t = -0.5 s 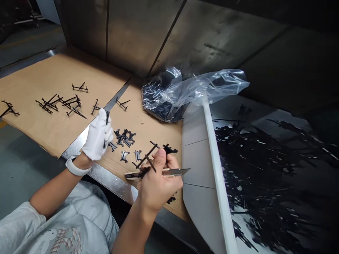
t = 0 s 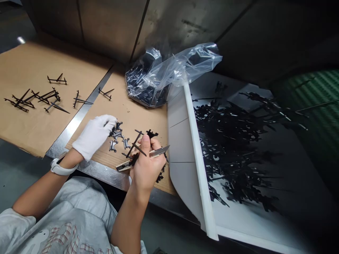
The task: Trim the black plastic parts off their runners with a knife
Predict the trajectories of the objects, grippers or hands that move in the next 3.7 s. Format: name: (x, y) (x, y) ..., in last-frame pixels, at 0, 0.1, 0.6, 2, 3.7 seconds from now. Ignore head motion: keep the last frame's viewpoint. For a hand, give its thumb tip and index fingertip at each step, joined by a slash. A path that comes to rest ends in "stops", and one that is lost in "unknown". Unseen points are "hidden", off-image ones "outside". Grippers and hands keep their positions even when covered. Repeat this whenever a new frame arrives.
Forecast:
craft knife with pale handle: (148, 155) (149, 156) (144, 149) (133, 153) hidden
black plastic runner: (135, 145) (134, 145) (124, 148) (59, 106) hidden
left hand: (114, 120)/(116, 121) (113, 116)/(114, 114) (136, 155)/(124, 142) (62, 96)/(54, 97) (127, 139)/(124, 137)
right hand: (145, 132)/(137, 146) (144, 132)/(137, 146) (136, 127)/(130, 152) (133, 127)/(124, 143) unknown

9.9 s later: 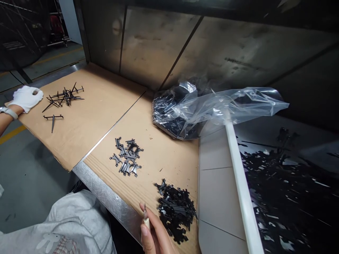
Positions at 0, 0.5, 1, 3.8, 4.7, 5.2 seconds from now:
craft knife with pale handle: hidden hidden (148, 246) (163, 249) outside outside
bunch of black parts on runners: hidden hidden hidden hidden (266, 181) (174, 126)

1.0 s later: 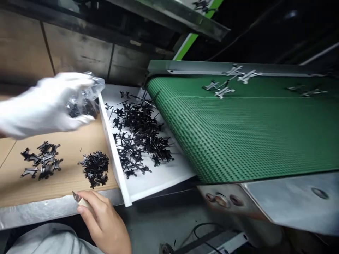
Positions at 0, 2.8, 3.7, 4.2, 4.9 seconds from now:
craft knife with pale handle: (81, 201) (95, 193) (107, 202) (104, 203) (89, 195)
bunch of black parts on runners: hidden hidden (127, 119) (79, 112) (14, 104)
left hand: (105, 122)/(114, 76) (131, 147)/(153, 109) (135, 113)/(134, 113) unknown
right hand: (76, 208)/(72, 193) (91, 200)/(88, 187) (104, 209)/(99, 196) (101, 210)/(97, 192) (89, 200)/(83, 190)

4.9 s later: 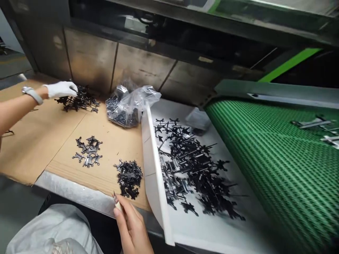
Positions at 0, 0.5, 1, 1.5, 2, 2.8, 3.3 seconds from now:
craft knife with pale handle: (118, 204) (120, 206) (114, 208) (124, 219) (129, 224) (108, 202) (107, 206)
bunch of black parts on runners: (78, 100) (89, 103) stops
bunch of black parts on runners: hidden hidden hidden (188, 173) (184, 137) (92, 92) (92, 105)
left hand: (82, 92)/(76, 91) (83, 93)/(79, 80) unknown
right hand: (118, 210)/(112, 196) (117, 212)/(113, 198) (109, 210)/(107, 194) (118, 222)/(118, 202) (124, 227)/(122, 206) (106, 208)/(101, 193) (105, 210)/(100, 196)

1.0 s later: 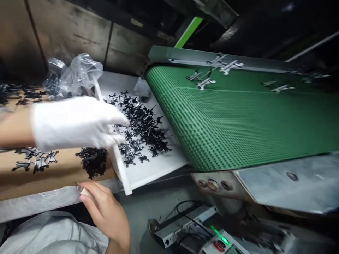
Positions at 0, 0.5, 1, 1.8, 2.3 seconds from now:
craft knife with pale handle: (84, 191) (98, 194) (103, 194) (77, 190) (78, 193)
bunch of black parts on runners: hidden (139, 133) (128, 105) (4, 72) (14, 93)
right hand: (80, 196)/(74, 184) (92, 199)/(89, 184) (99, 200)/(94, 185) (76, 196)/(68, 187) (77, 198)/(68, 189)

